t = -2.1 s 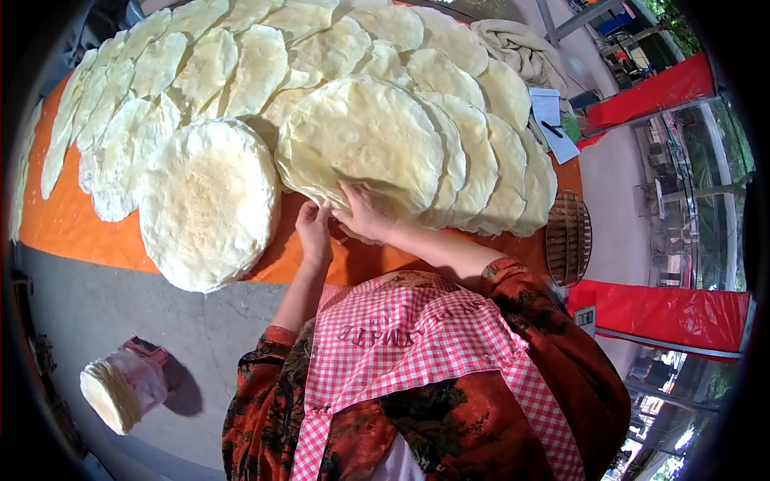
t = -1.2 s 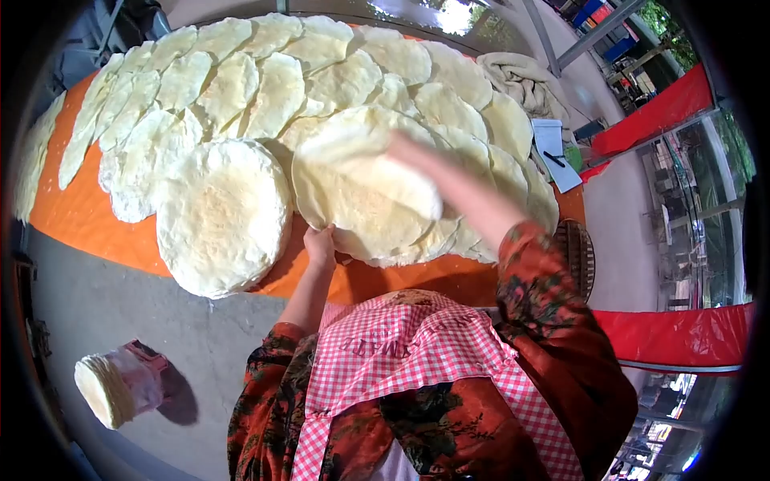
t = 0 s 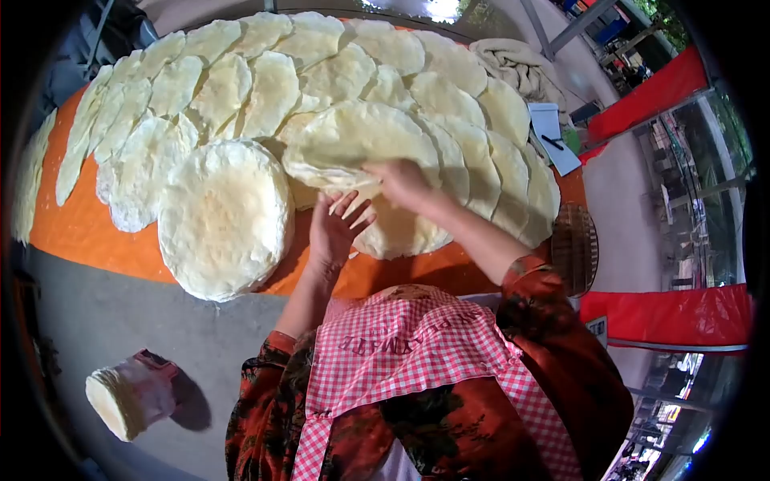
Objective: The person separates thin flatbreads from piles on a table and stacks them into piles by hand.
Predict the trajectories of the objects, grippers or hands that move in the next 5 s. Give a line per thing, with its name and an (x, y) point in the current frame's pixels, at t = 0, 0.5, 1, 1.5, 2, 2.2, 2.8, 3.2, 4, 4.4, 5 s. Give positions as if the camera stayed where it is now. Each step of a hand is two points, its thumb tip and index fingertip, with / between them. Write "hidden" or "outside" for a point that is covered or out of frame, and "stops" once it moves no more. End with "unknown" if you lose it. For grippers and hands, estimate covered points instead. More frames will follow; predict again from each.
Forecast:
bunch of thin round flatbreads: (363, 147) (384, 200) (387, 190) (386, 188) (385, 189) (386, 189) (386, 195) (391, 192) (402, 179) stops
left hand: (322, 197)/(344, 197) (339, 238)/(346, 228) (350, 241)/(345, 225) (361, 234)/(345, 216) (372, 237)/(348, 217) (363, 233)/(342, 213) (344, 232)/(325, 210) (335, 229)/(321, 222) (357, 214)/(355, 211) (364, 222)/(358, 217) (346, 226)/(340, 219)
right hand: (385, 179)/(365, 175) (400, 263)/(390, 242) (334, 216)/(338, 212) (336, 206)/(341, 204) (330, 214)/(342, 196) (338, 208)/(348, 194) (339, 207)/(339, 200) (340, 205)/(340, 197) (358, 206)/(352, 193) (352, 195)/(349, 188) (381, 149)/(373, 136)

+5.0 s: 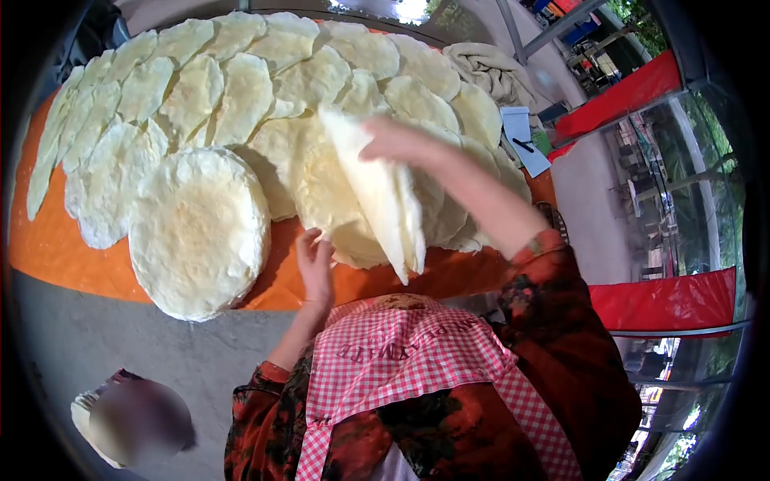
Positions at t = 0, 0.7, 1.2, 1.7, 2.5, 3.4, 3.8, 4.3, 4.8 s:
bunch of thin round flatbreads: (385, 192) (382, 186) (409, 171) (393, 192) (398, 191) (288, 154) (188, 240) (188, 235) (190, 229)
left hand: (328, 238)/(320, 231) (335, 223)/(332, 220) (316, 240)/(334, 217) (348, 218)/(336, 215) (358, 222)/(367, 213) (194, 211)/(206, 195) (168, 308)/(162, 298) (179, 304)/(170, 301) (163, 260)/(144, 238)
right hand: (366, 159)/(356, 145) (438, 179)/(432, 167) (479, 144)/(466, 128) (447, 179)/(443, 178) (446, 203)/(444, 193) (374, 88)/(366, 65) (229, 198)/(232, 184) (237, 189)/(240, 170) (242, 236)/(230, 204)

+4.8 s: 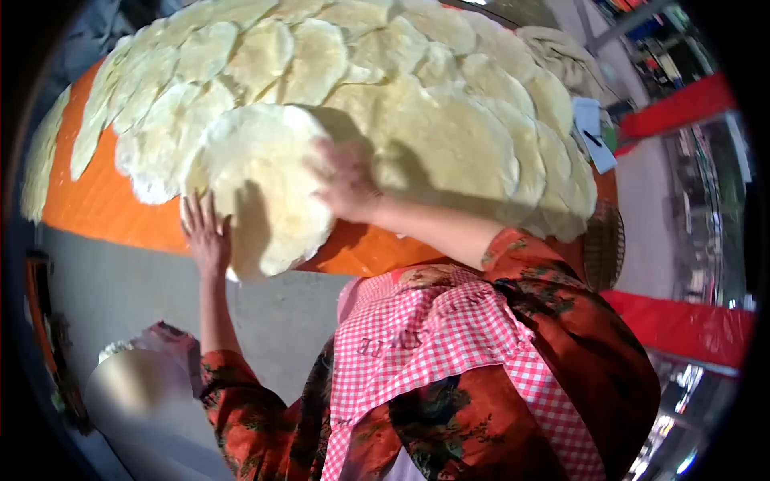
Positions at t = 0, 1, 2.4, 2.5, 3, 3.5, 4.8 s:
bunch of thin round flatbreads: (443, 162) (466, 166) (468, 161) (469, 165) (462, 165) (481, 95) (457, 164)
left hand: (225, 217)/(206, 193) (407, 220)/(404, 212) (418, 219)/(415, 202) (419, 214)/(418, 201) (421, 210)/(417, 202) (403, 211)/(409, 204) (418, 213)/(416, 205)
right hand: (316, 197)/(306, 163) (455, 222)/(450, 204) (466, 196)/(458, 189) (464, 206)/(457, 198) (440, 218)/(440, 199) (511, 125)/(496, 121) (438, 228)/(439, 207)

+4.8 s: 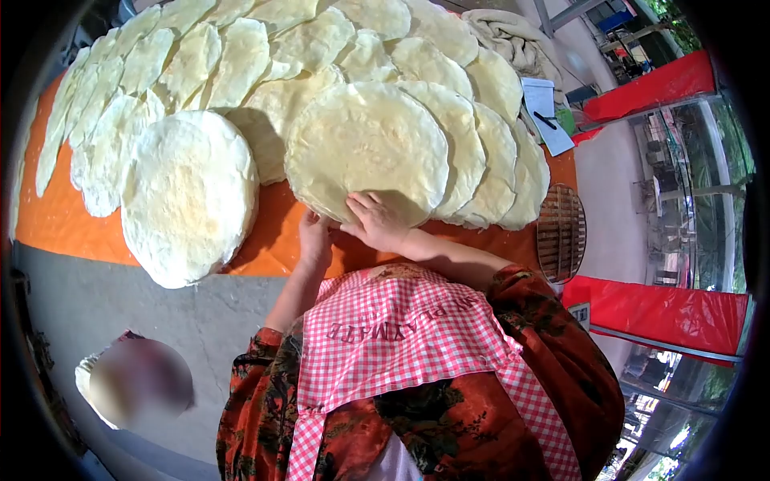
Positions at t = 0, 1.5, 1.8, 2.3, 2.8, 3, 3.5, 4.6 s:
bunch of thin round flatbreads: (367, 154) (366, 139) (375, 82) (372, 147) (374, 147) (373, 149) (385, 172) (380, 167)
left hand: (330, 210)/(329, 201) (333, 199)/(342, 190) (300, 198)/(316, 182) (346, 209)/(347, 198) (338, 197)/(330, 195) (336, 203)/(317, 203) (336, 216)/(336, 206) (341, 219)/(332, 207)
right hand: (350, 224)/(352, 201) (368, 188)/(361, 185) (450, 37)/(439, 22) (422, 161)/(421, 155) (423, 161)/(425, 154) (422, 160)/(420, 154) (451, 177)/(442, 166) (405, 115)/(411, 101)

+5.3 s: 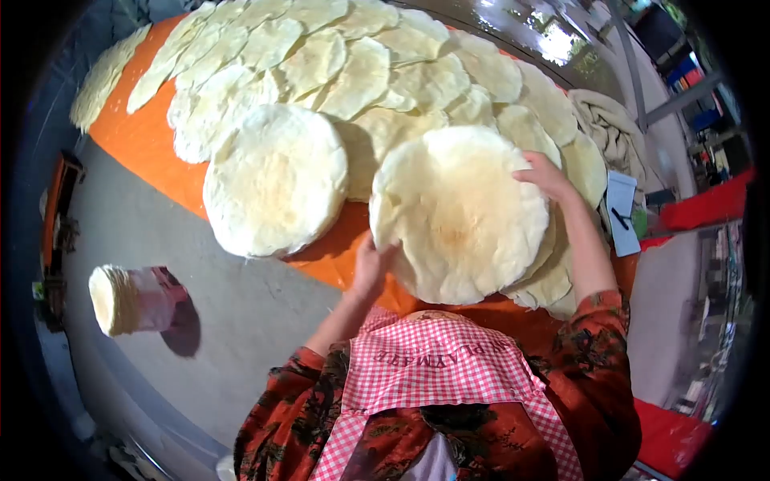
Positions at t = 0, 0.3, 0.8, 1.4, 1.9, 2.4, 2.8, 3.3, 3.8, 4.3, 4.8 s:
bunch of thin round flatbreads: (458, 214) (288, 146) (270, 181) (269, 176) (277, 178) stops
bunch of thin round flatbreads: (512, 211) (512, 211) (512, 211) (512, 211) (512, 211) (512, 211) (512, 211) (469, 210) (512, 230) (544, 250) (596, 252)
left hand: (397, 241)/(394, 226) (196, 177)/(199, 163) (211, 201)/(207, 195) (223, 188)/(230, 181) (244, 186)/(221, 163) (238, 159)/(230, 134) (248, 147)/(242, 127) (443, 260)/(438, 251) (497, 280)/(490, 273) (488, 285)/(483, 285) (499, 285)/(497, 287)
right hand: (515, 175)/(509, 164) (384, 91)/(380, 82) (315, 147)/(321, 140) (247, 254)/(236, 224) (303, 163)/(308, 136) (255, 220)/(251, 191) (345, 228)/(349, 206) (533, 244)/(536, 247) (580, 250)/(580, 252) (602, 269)/(609, 261) (652, 247)/(649, 230)

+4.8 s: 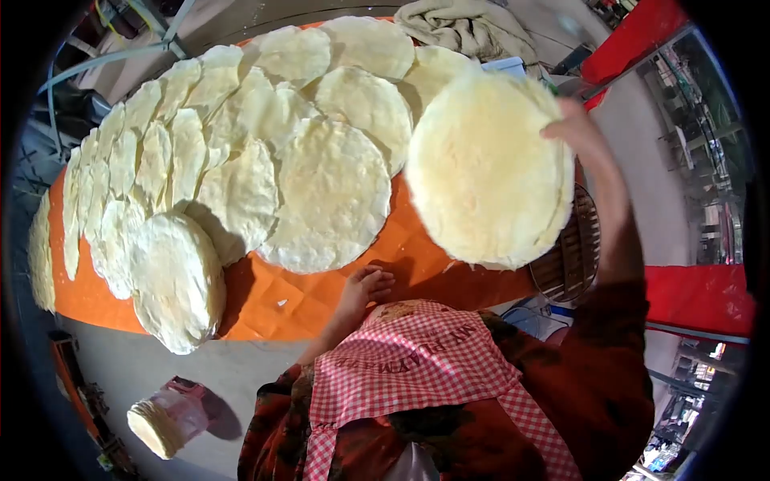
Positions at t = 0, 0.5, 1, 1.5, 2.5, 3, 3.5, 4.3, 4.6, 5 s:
bunch of thin round flatbreads: (490, 168) (266, 122) (294, 179) (333, 126) (400, 123) (397, 120) (396, 106) (339, 210) (333, 217) (339, 209)
left hand: (377, 273)/(381, 273) (223, 259)/(253, 241) (264, 250)/(266, 243) (332, 201)/(332, 197) (329, 201)/(329, 198) (326, 201)/(326, 200) (326, 206)/(326, 204) (248, 255)/(283, 238) (256, 267)/(286, 253) (326, 297)/(331, 292)
right hand: (545, 132)/(531, 112) (285, 26)/(290, 19) (357, 158)/(373, 141) (385, 95)/(387, 87) (463, 111)/(483, 112) (458, 98)/(458, 101) (432, 52)/(431, 49) (374, 270)/(371, 268) (347, 278)/(350, 270) (358, 253)/(361, 253)

